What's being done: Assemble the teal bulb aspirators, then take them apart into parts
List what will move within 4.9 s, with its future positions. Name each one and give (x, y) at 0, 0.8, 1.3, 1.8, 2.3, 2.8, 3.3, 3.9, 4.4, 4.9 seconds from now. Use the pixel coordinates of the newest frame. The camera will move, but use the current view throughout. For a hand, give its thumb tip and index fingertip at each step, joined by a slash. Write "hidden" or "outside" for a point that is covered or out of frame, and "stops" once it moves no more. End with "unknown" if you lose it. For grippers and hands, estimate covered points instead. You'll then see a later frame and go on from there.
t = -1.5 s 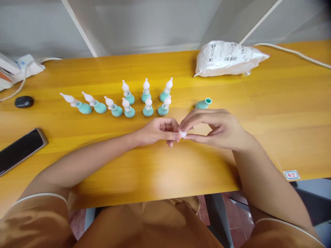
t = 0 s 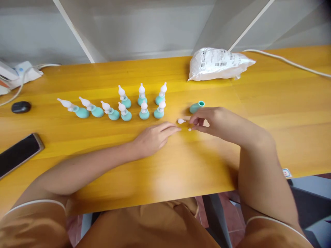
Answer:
left hand: (166, 135)/(180, 132) (174, 138)/(172, 135) (175, 138)/(171, 132) (174, 139)/(172, 132) (174, 139)/(172, 134) (175, 138)/(172, 133) (177, 138)/(173, 133) stops
right hand: (191, 126)/(191, 127) (185, 132)/(184, 134) (179, 135)/(178, 134) (178, 138)/(176, 134) (177, 139)/(176, 134) (178, 137)/(176, 132) (181, 131)/(177, 132) (183, 131)/(177, 135) (184, 131)/(178, 134) (182, 134)/(176, 136)

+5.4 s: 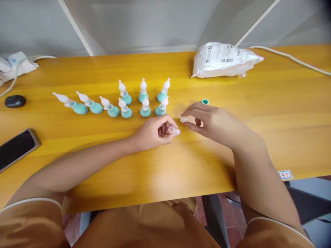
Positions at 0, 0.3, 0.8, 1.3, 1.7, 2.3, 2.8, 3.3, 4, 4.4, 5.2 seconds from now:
clear plastic aspirator connector: (174, 131) (175, 132) (174, 131) (175, 129) (174, 125) (174, 124) (174, 125) (174, 126) (173, 125) stops
white aspirator nozzle tip: (183, 119) (183, 120) (182, 119) (181, 121) (183, 120) (181, 123) (180, 125) (181, 125) (179, 125) stops
left hand: (178, 135)/(175, 131) (179, 137)/(174, 133) (178, 137)/(173, 132) (179, 135)/(176, 132) (179, 127)/(178, 129) (179, 124)/(177, 129) (179, 125)/(177, 132) (180, 127)/(180, 130) (177, 129)/(172, 136) (176, 129)/(176, 133) (175, 128)/(170, 136)
right hand: (186, 122)/(183, 121) (184, 121)/(181, 122) (184, 124)/(177, 122) (184, 126)/(178, 124) (189, 121)/(179, 122) (188, 125)/(180, 124) (188, 125)/(179, 126) (187, 126)/(177, 127) (186, 126)/(174, 127) stops

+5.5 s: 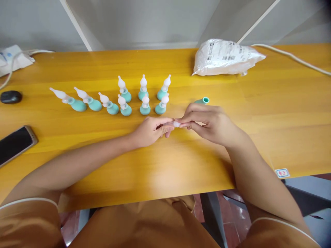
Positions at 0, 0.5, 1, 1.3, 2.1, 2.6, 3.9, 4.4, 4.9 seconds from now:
teal aspirator bulb: (202, 101) (202, 101) (202, 101) (202, 101) (178, 140) (176, 131) (170, 131) stops
clear plastic aspirator connector: (171, 124) (173, 124) (203, 105) (210, 91) (178, 132) (186, 115) (184, 122) (181, 121) (179, 119)
white aspirator nozzle tip: (177, 124) (181, 122) (220, 97) (217, 84) (184, 121) (197, 106) (190, 115) (188, 112) (188, 111)
left hand: (175, 127)/(167, 135) (178, 127)/(174, 129) (171, 120)/(176, 126) (172, 125)/(176, 131) (180, 150)/(174, 140) (179, 137)/(174, 134) (175, 134)/(166, 135) stops
right hand: (182, 124)/(174, 127) (181, 127)/(172, 124) (217, 100)/(206, 102) (232, 73)/(210, 88) (190, 118)/(176, 124) (201, 105)/(186, 109) (194, 109)/(184, 114) (189, 110)/(179, 114) (184, 113)/(181, 116)

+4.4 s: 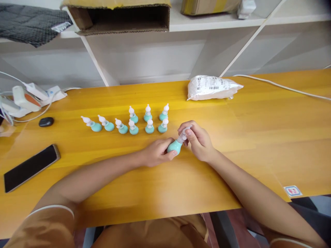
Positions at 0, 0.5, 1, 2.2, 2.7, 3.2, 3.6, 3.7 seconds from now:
teal aspirator bulb: (174, 147) (174, 145) (175, 148) (170, 140) stops
left hand: (178, 152)/(170, 151) (178, 150)/(169, 149) (179, 154)/(173, 153) (171, 134)/(167, 144) (175, 138)/(170, 143) (177, 143)/(172, 144) (177, 143)/(173, 142) (177, 142)/(173, 141)
right hand: (186, 130)/(179, 133) (183, 132)/(181, 134) (182, 132)/(181, 137) (188, 137)/(184, 137) (188, 135)/(184, 133) stops

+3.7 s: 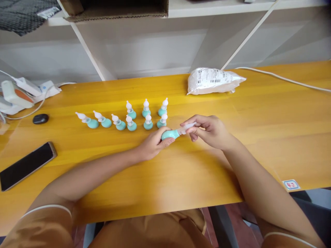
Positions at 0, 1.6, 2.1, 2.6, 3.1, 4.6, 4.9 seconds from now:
teal aspirator bulb: (169, 135) (180, 123) (175, 125) stops
clear plastic aspirator connector: (182, 131) (184, 119) (179, 121) stops
white aspirator nozzle tip: (189, 125) (188, 116) (182, 117) stops
black smartphone: (28, 165) (28, 165) (28, 165) (28, 165) (35, 164) (133, 151) (133, 152)
right hand: (185, 129)/(183, 128) (180, 127)/(179, 122) (176, 128)/(177, 125) (189, 146)/(197, 145) (186, 196)/(181, 180) (130, 167)/(135, 148) (131, 170)/(134, 148)

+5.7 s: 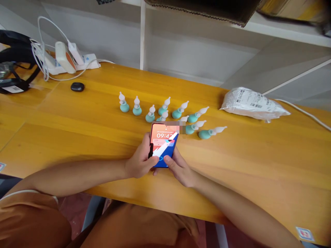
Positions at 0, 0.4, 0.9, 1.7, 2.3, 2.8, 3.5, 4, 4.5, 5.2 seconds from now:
right hand: (164, 156)/(157, 141) (157, 162)/(157, 145) (157, 162)/(157, 145) (158, 162)/(158, 144) (160, 161)/(158, 148) (164, 158)/(158, 147) (163, 161)/(158, 145) (164, 164)/(159, 145) (165, 168)/(158, 144) (165, 166)/(157, 144)

